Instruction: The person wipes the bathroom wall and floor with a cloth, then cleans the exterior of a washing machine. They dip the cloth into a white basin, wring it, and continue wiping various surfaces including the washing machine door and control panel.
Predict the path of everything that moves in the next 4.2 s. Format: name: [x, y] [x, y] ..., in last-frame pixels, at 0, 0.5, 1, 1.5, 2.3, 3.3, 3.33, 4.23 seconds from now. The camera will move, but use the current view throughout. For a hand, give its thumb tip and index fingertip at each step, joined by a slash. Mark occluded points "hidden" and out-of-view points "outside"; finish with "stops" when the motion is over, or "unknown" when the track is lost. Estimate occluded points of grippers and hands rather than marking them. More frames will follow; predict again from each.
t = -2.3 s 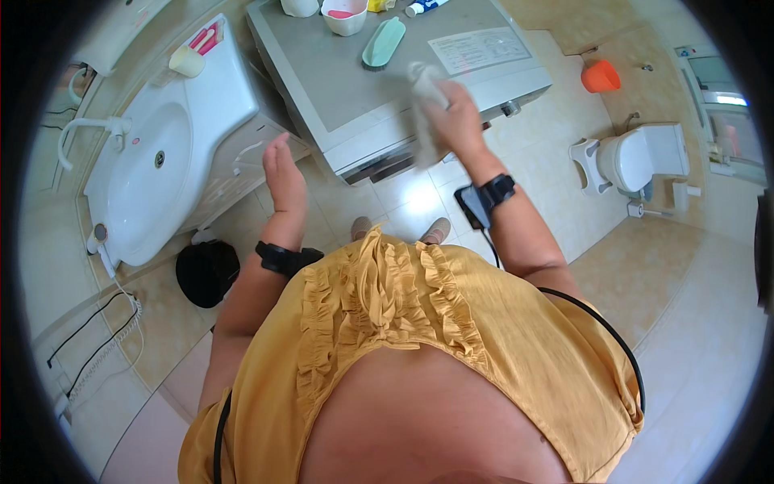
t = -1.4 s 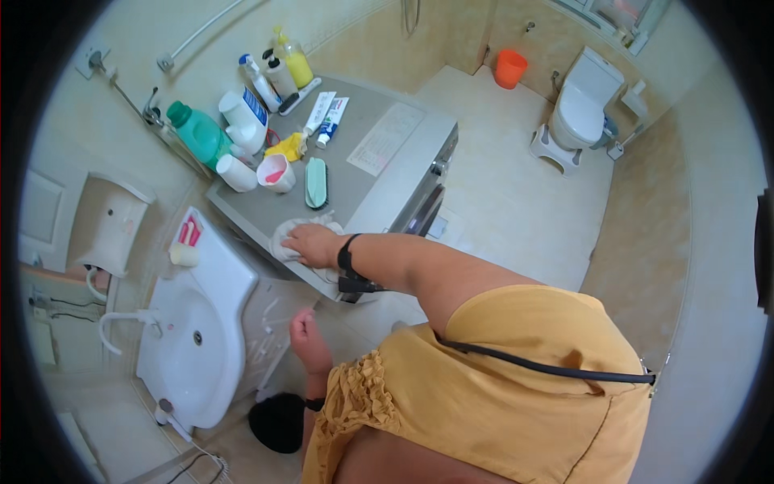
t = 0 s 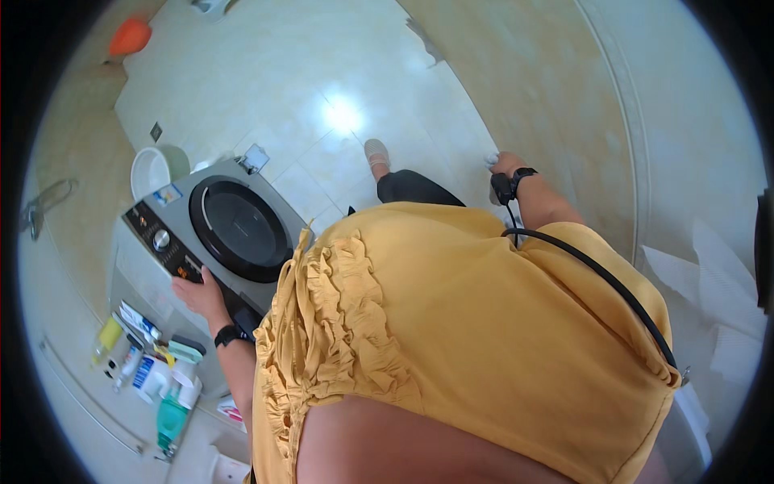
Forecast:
light gray cloth: [491, 160] [489, 189] [486, 218] [482, 245] [441, 142] [389, 61] [382, 56] outside
left hand: [203, 268]/[172, 278] [199, 274]/[166, 280] [184, 274]/[152, 267] [205, 298]/[177, 283] [214, 290]/[183, 280] [218, 292]/[186, 284] [218, 292]/[186, 284] [227, 280]/[194, 293]
right hand: [491, 171]/[495, 165] [478, 253]/[479, 256] [436, 308]/[439, 308] [480, 249]/[487, 249] [443, 157]/[443, 147] [389, 69]/[394, 62] [384, 64]/[388, 57] outside

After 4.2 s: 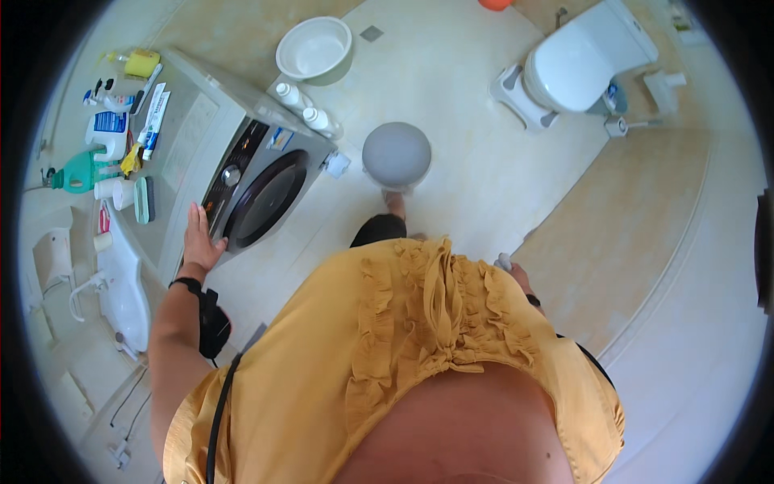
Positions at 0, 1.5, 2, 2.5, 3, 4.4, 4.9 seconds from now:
light gray cloth: [503, 261] [540, 65] [488, 21] [377, 1] outside [306, 58] [317, 41]
round gray stool: [397, 155] [397, 155] [397, 155] [397, 155] [397, 155] [421, 87] hidden
left hand: [221, 240]/[199, 206] [248, 152]/[204, 159] [262, 141]/[213, 148] [271, 148]/[218, 153] [306, 56]/[281, 64] [297, 54]/[296, 65] [311, 39]/[305, 43]
right hand: [499, 271]/[499, 268] [543, 69]/[543, 71] [488, 23]/[495, 23] outside/[378, 1] outside [421, 70]/[426, 77] [347, 21]/[342, 20]

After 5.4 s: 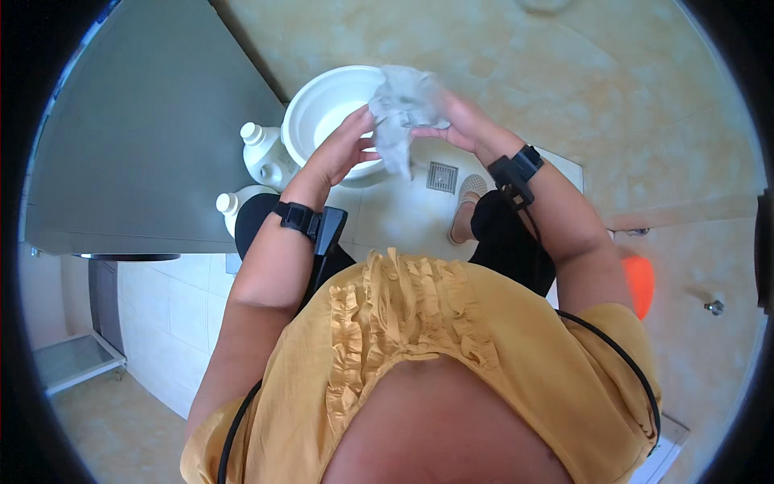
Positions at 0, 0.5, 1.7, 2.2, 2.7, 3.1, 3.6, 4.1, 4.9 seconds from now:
light gray cloth: [403, 111] [478, 56] [478, 48] [425, 90] [411, 116] [443, 132] [415, 98] [414, 143] [476, 87]
white plastic basin: [335, 119] [335, 119] [346, 107] [397, 93] [416, 107] [440, 123] [433, 111] [421, 118] [335, 109]
left hand: [369, 110]/[375, 108] [340, 77]/[347, 73] [319, 147]/[314, 150] [347, 155]/[344, 148] [359, 161]/[359, 157] [370, 172]/[372, 166] [363, 166]/[364, 161] [358, 164]/[360, 164] [322, 147]/[322, 148]
right hand: [424, 83]/[404, 85] [518, 33]/[469, 14] [493, 29]/[463, 18] [414, 85]/[428, 69] [381, 141]/[362, 130] [445, 133]/[429, 125] [380, 124]/[369, 109] [411, 132]/[392, 116] [497, 53]/[490, 39]

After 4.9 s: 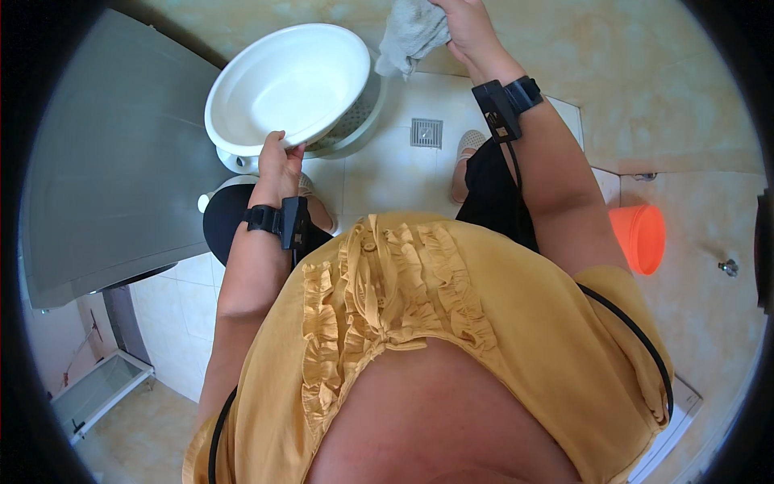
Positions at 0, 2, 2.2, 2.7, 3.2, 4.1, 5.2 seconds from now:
light gray cloth: [411, 34] [383, 34] [373, 29] [374, 11] [430, 32] hidden [696, 53]
white plastic basin: [288, 90] [319, 94] stops
left hand: [279, 130]/[282, 130] [351, 17]/[368, 12] [332, 13]/[356, 6] [324, 5]/outside [368, 22]/[378, 19] unknown
right hand: outside [423, 6]/[404, 15] outside/[393, 9] outside [434, 5]/[397, 1] unknown

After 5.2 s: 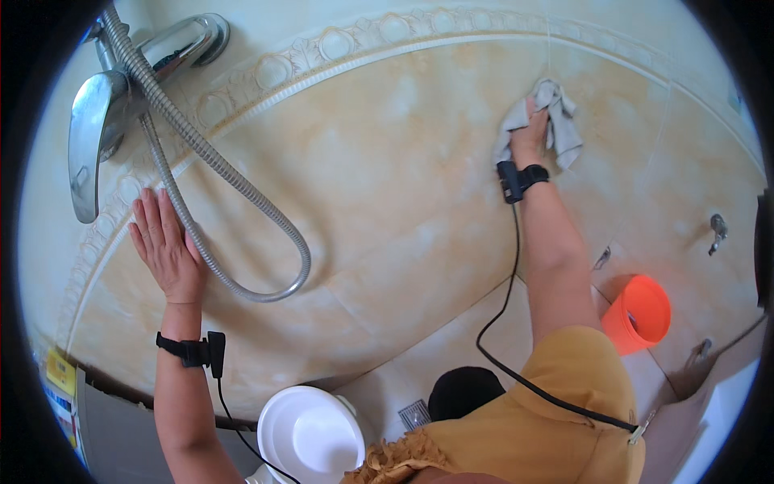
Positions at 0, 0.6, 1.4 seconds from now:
light gray cloth: [547, 121] [319, 239] [532, 190]
right hand: [522, 97]/[539, 91] [303, 260]/[291, 241] [513, 183]/[523, 168]

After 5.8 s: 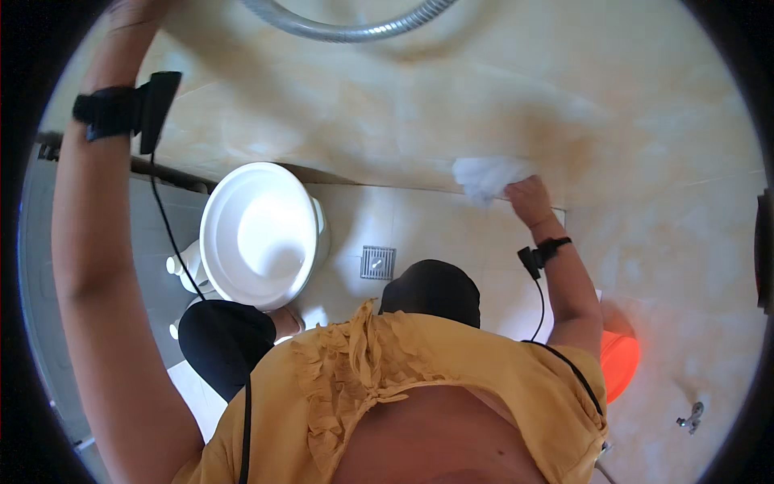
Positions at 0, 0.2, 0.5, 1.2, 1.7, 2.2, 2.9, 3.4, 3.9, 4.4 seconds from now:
light gray cloth: [487, 177] [565, 98] [650, 17] [329, 41] [391, 165] [409, 169] [407, 35] [239, 158] [128, 167] [150, 136]
white plastic basin: [258, 236] [258, 236] [258, 236] [258, 236] [258, 236] [258, 236] [258, 236] [258, 236] [303, 182] [385, 197]
pale green bucket: [322, 230] [322, 230] [322, 230] [322, 230] [322, 230] [322, 230] [322, 230] [356, 194] [391, 161] [272, 207]
right hand: [506, 189]/[501, 179] [554, 113]/[570, 85] unknown

